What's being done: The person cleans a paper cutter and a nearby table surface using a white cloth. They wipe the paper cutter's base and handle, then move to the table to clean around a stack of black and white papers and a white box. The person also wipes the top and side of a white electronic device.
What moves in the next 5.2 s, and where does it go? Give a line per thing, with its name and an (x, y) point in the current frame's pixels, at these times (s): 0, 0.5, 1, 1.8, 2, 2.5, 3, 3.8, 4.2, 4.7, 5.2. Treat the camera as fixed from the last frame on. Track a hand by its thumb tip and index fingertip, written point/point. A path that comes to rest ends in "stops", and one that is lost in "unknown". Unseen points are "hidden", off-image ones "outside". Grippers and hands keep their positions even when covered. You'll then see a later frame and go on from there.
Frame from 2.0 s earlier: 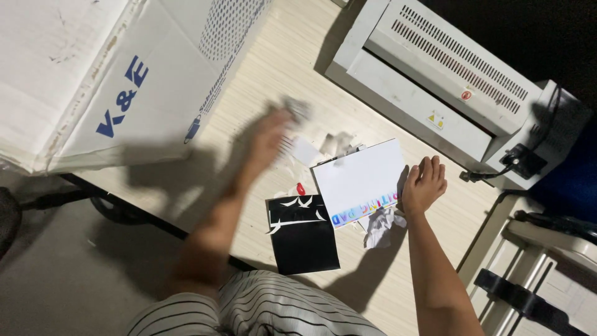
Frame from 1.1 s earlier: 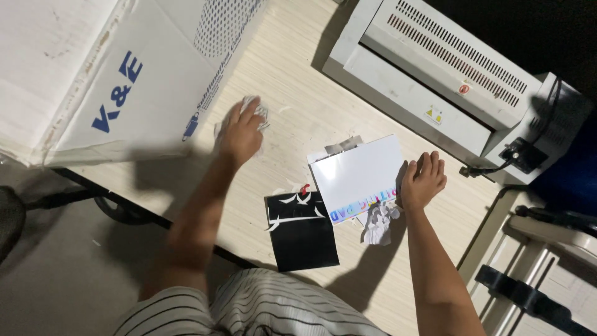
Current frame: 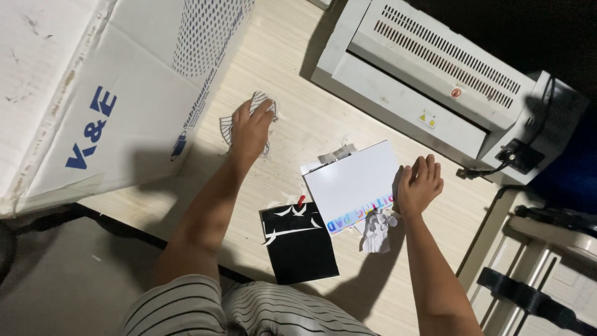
white striped cloth: (250, 118) (252, 121) (252, 121) (292, 149) (212, 145) (261, 160) (190, 178) (185, 201) (281, 176) (274, 158) (267, 192)
white writing pad: (352, 187) (352, 187) (352, 187) (352, 187) (352, 187) (352, 187) (352, 187) (365, 175) (368, 166) stops
glossy black sheet: (299, 243) (299, 243) (299, 243) (299, 243) (299, 243) (299, 243) (287, 243) (321, 232) (322, 225) (334, 220) (334, 220)
left hand: (266, 123)/(271, 116) (270, 124)/(274, 117) (269, 125)/(273, 118) (291, 142)/(303, 132) (227, 139)/(231, 128) (258, 167)/(277, 150) (210, 178)/(215, 164) (206, 201)/(212, 186) (277, 157)/(289, 151) (228, 142)/(231, 120) (201, 168)/(205, 157)
right hand: (407, 169)/(420, 158) (406, 168)/(420, 158) (405, 168)/(419, 158) (405, 166)/(418, 155) (405, 163)/(419, 153) (409, 161)/(417, 151) (261, 243)/(246, 238) (306, 208)/(303, 202) (310, 200)/(307, 190) (270, 165)/(271, 151) (264, 202)/(247, 179)

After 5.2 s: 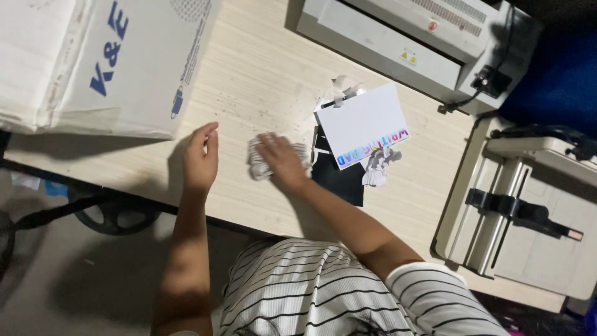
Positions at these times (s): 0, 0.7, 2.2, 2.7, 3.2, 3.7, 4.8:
white striped cloth: (275, 157) (376, 161) (380, 105) (337, 116) (362, 160) (351, 137) (285, 78)
white writing pad: (362, 126) (362, 126) (319, 111) (249, 122) (246, 112) (245, 130) (215, 132)
glossy black sheet: (337, 174) (337, 174) (337, 174) (337, 174) (337, 174) (337, 174) (244, 170)
crumpled white paper: (379, 166) hidden (319, 156) (194, 190) stops
left hand: (215, 132)/(216, 122) (257, 150)/(256, 143) (296, 141)/(284, 114) (251, 146)/(234, 124) (231, 145)/(232, 132) (253, 163)/(250, 153) (241, 203)/(238, 180)
right hand: (273, 168)/(254, 146) (381, 170)/(392, 145) (373, 103)/(389, 86) (348, 127)/(347, 123) (360, 165)/(375, 153) (352, 150)/(347, 153) (293, 78)/(292, 67)

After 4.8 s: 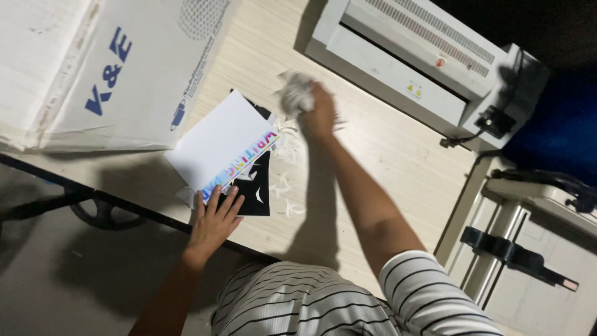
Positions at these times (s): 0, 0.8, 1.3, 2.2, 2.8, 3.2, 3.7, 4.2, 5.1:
white striped cloth: (298, 95) (291, 166) (339, 193) (349, 119) (455, 66) (369, 6) (446, 39) (386, 5) (346, 11)
glossy black sheet: (248, 185) (235, 190) stops
left hand: (243, 219)/(242, 196) (282, 216)/(283, 194) (327, 219)/(332, 192) (350, 153)/(349, 128) (357, 134)/(357, 102) (346, 137)/(345, 112) (356, 130)/(354, 100) (354, 131)/(352, 99) (350, 136)/(342, 114)
right hand: (306, 97)/(307, 84) (311, 175)/(313, 152) (327, 201)/(339, 190) (371, 124)/(376, 116) (430, 82)/(450, 47) (357, 35)/outside (437, 52)/(447, 27) (383, 31)/outside (352, 23)/outside

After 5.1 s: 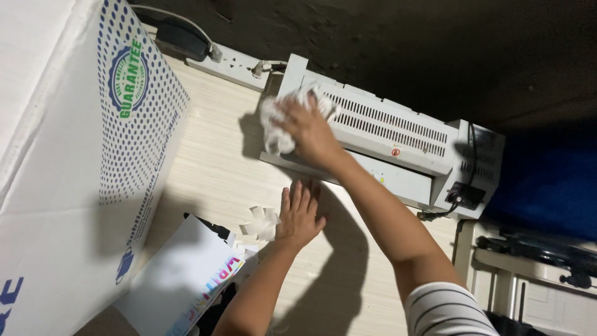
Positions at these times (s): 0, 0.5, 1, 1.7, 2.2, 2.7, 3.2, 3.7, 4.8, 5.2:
white striped cloth: (289, 118) (298, 76) (268, 176) (302, 156) (377, 181) (337, 175) (382, 187) (362, 181) (457, 219) (447, 164)
left hand: (323, 220)/(311, 197) (305, 217)/(304, 202) (323, 213)/(318, 186) (318, 216)/(313, 188) (322, 214)/(312, 188) (318, 216)/(309, 187) (320, 213)/(310, 189) stops
right hand: (298, 125)/(273, 109) (298, 95)/(282, 70) (269, 177)/(260, 169) (293, 167)/(291, 146) (355, 195)/(373, 172) (317, 188)/(331, 163) (346, 195)/(368, 178) (348, 194)/(361, 172) (466, 220)/(463, 210) (452, 177)/(466, 175)

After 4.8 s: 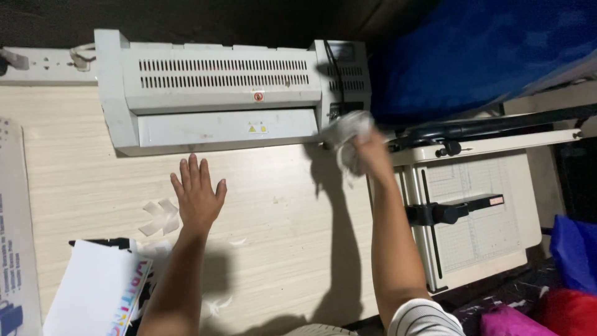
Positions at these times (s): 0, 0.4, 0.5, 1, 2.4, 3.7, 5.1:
white striped cloth: (347, 135) (330, 87) (337, 83) (328, 60) (356, 89) (318, 83) (325, 51)
black power cord with plug: (340, 89) (340, 89) (336, 65) (289, 103) (158, 102) stops
right hand: (353, 133)/(351, 124) (338, 98)/(350, 91) (339, 95)/(347, 94) (324, 63)/(322, 44) (356, 100)/(359, 82) (325, 95)/(315, 68) (336, 66)/(331, 43)

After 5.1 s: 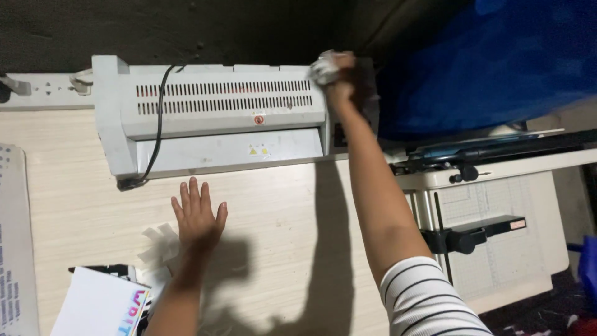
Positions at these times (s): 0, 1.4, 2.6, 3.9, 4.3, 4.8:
white striped cloth: (329, 70) (329, 95) (348, 107) (359, 145) (351, 144) (349, 143)
right hand: (342, 85)/(336, 62) (331, 109)/(336, 89) (343, 111)/(347, 93) (360, 160)/(367, 137) (354, 157)/(352, 136) (353, 158)/(353, 136)

